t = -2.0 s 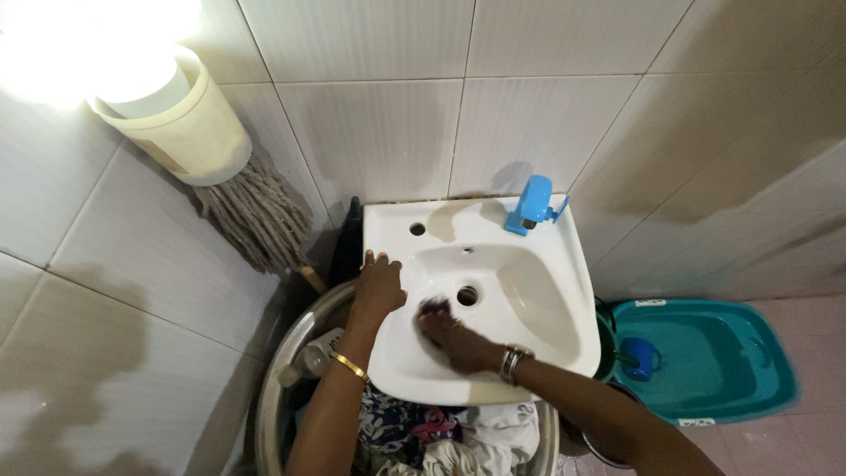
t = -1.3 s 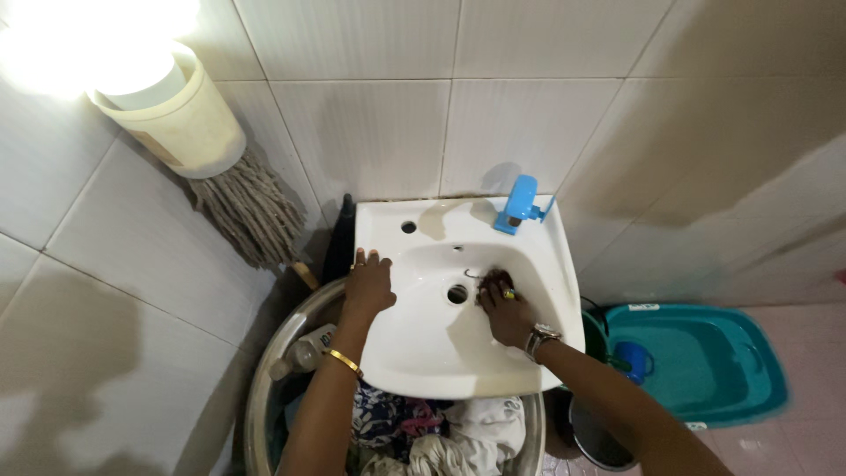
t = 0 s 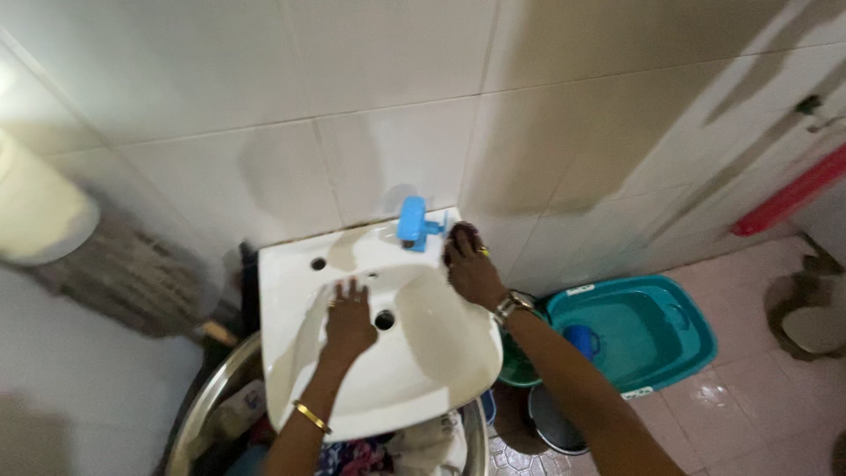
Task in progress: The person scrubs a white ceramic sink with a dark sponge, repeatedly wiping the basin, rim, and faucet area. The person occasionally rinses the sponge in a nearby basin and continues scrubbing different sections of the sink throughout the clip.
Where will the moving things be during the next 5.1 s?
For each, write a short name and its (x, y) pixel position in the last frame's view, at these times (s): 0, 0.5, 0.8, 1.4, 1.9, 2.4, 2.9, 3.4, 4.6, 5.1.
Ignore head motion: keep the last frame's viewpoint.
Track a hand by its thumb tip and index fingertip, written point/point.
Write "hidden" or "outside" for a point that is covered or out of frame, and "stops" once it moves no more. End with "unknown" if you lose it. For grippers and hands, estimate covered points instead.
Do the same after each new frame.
dark maroon scrubbing sponge: (461, 239) (480, 279) (458, 232) (476, 268) (503, 358) (487, 319) (467, 268) (497, 342) (437, 248) (474, 287)
left hand: (364, 323)/(362, 285) (480, 337)/(465, 287) (492, 345)/(464, 277) (489, 345)/(460, 273) (482, 361)/(461, 287) (483, 378)/(466, 329) (492, 394)/(480, 363) stops
right hand: (451, 273)/(452, 257) (474, 293)/(488, 258) (453, 237)/(461, 218) (474, 265)/(467, 267) (499, 354)/(492, 352) (474, 330)/(494, 305) (461, 269)/(474, 266) (490, 341)/(490, 332) (425, 275)/(428, 241) (461, 306)/(486, 266)

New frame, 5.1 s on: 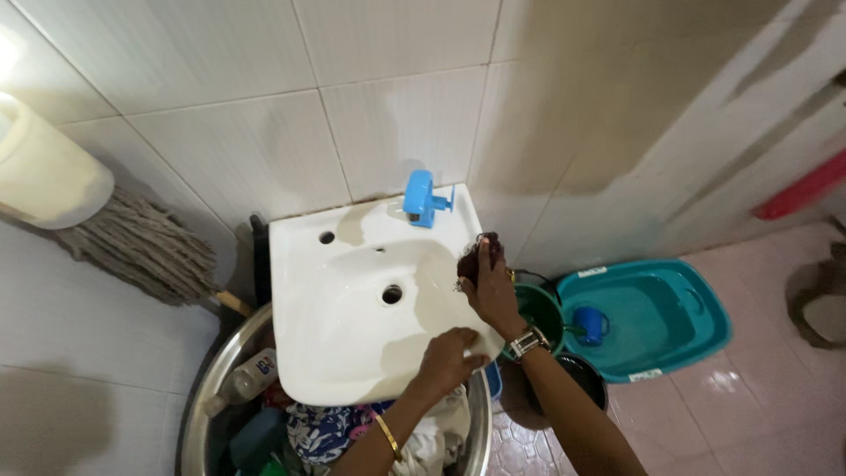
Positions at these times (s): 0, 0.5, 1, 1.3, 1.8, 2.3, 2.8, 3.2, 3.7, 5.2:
dark maroon scrubbing sponge: (476, 260) (496, 338) (419, 372) (417, 378) (413, 386) (325, 380) (346, 398) (294, 389) (282, 324) (274, 241)
left hand: (486, 361)/(476, 337) (461, 372)/(459, 348) (403, 363)/(419, 321) (392, 364)/(407, 337) (355, 375)/(366, 364) (317, 374)/(328, 355) (287, 376)/(308, 353) (277, 354)/(293, 329) (263, 337)/(263, 322) (292, 327)/(278, 285)
right hand: (462, 279)/(489, 240) (483, 354)/(508, 322) (411, 410)/(406, 373) (365, 409)/(361, 394) (408, 413)/(403, 373) (301, 411)/(305, 376) (346, 425)/(339, 394) (287, 404)/(291, 367) (254, 386)/(253, 338) (281, 284)/(266, 247)

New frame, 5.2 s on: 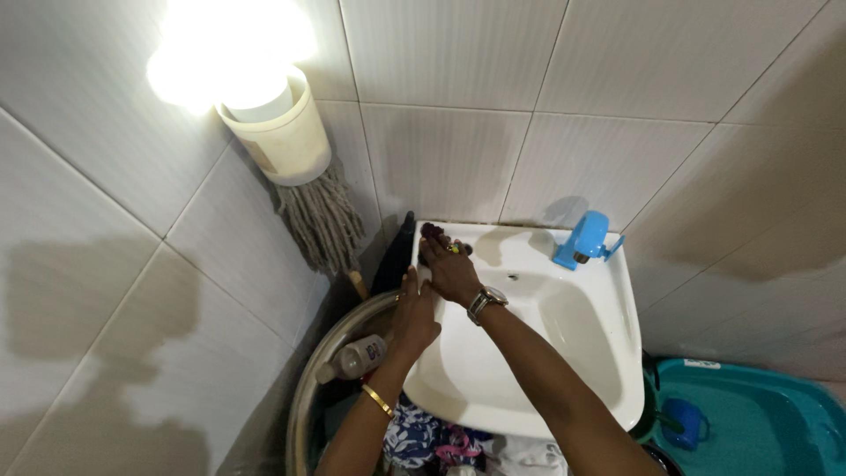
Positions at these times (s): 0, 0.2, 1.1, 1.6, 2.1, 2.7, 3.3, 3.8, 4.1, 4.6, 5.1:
dark maroon scrubbing sponge: (434, 238) (451, 241) (445, 245) (429, 274) (439, 231) (466, 247) (503, 248) (441, 322) (432, 364) (504, 289) (470, 301)
left hand: (429, 322)/(426, 279) (428, 326)/(427, 285) (431, 324)/(429, 287) (410, 280)/(399, 254) (413, 270)/(409, 261) (432, 307)/(428, 279) (426, 301)/(425, 287) (418, 311)/(430, 287) (416, 322)/(432, 282) (426, 305)/(424, 283) (425, 298)/(424, 287)
right hand: (428, 279)/(424, 242) (456, 272)/(444, 245) (456, 253)/(452, 242) (426, 320)/(414, 285) (424, 266)/(426, 230) (473, 279)/(461, 244) (495, 263)/(494, 240) (442, 363)/(446, 315) (447, 375)/(441, 348) (506, 294)/(521, 286) (458, 298)/(477, 291)

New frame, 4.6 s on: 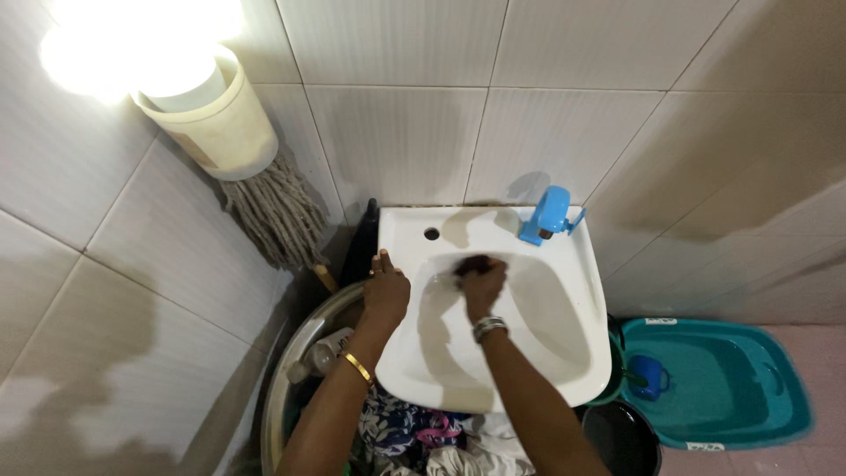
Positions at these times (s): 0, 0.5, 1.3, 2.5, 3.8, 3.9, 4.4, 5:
dark maroon scrubbing sponge: (472, 268) (440, 283) (441, 324) (469, 383) (529, 305) (516, 291) (429, 324) (426, 232)
right hand: (475, 273)/(488, 264) (428, 281)/(446, 272) (411, 357)/(421, 339) (485, 424)/(453, 403) (523, 337)/(519, 309) (508, 323)/(503, 294) (430, 343)/(421, 327) (434, 265)/(418, 235)

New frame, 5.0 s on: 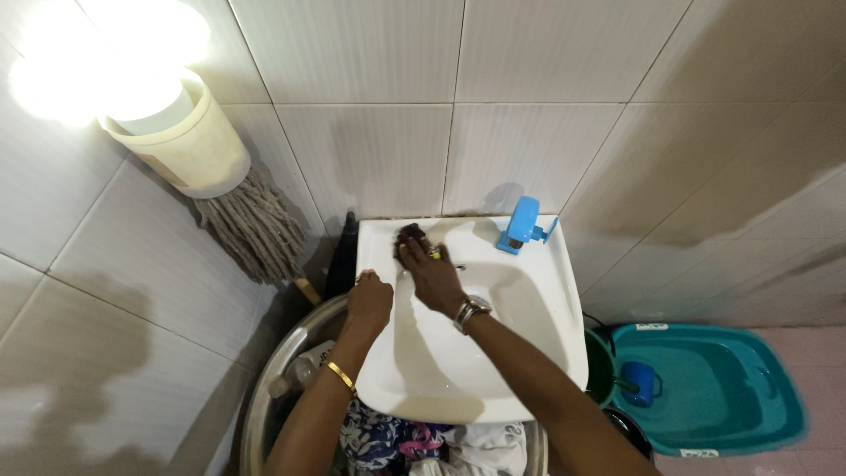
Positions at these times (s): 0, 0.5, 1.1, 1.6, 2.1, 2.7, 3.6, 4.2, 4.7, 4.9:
dark maroon scrubbing sponge: (410, 242) (491, 236) (540, 260) (542, 241) (582, 353) (428, 383) (384, 343) (354, 327) (375, 270) (377, 240)
left hand: (378, 307)/(381, 295) (382, 300)/(383, 294) (381, 302)/(383, 292) (381, 309)/(382, 294) (383, 306)/(383, 295) (388, 323)/(396, 305) (337, 346)/(354, 340) (328, 340)/(349, 329) (369, 351)/(358, 324) (367, 353)/(357, 322)
right hand: (417, 274)/(402, 245) (483, 262)/(484, 232) (531, 286)/(540, 252) (531, 263)/(545, 240) (566, 385)/(574, 359) (389, 418)/(394, 378) (350, 383)/(345, 345) (356, 349)/(352, 319) (377, 289)/(355, 264) (378, 259)/(360, 233)

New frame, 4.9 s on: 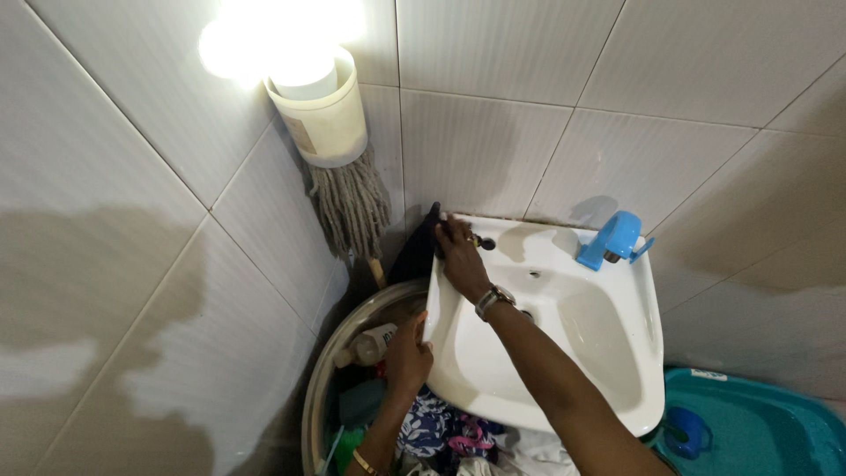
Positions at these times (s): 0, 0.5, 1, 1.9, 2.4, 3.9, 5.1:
dark maroon scrubbing sponge: (453, 235) (501, 243) (454, 257) (436, 321) hidden (476, 253) (498, 239)
left hand: (428, 344)/(423, 312) (430, 348)/(424, 315) (434, 345)/(427, 316) (420, 321)/(423, 303) (432, 252)/(433, 254) (472, 255)/(474, 228) (446, 285)/(447, 248)
right hand: (451, 254)/(438, 225) (494, 260)/(487, 236) (443, 274)/(435, 247) (461, 305)/(457, 289) (492, 293)/(487, 257) (492, 290)/(497, 248) (484, 261)/(489, 232)

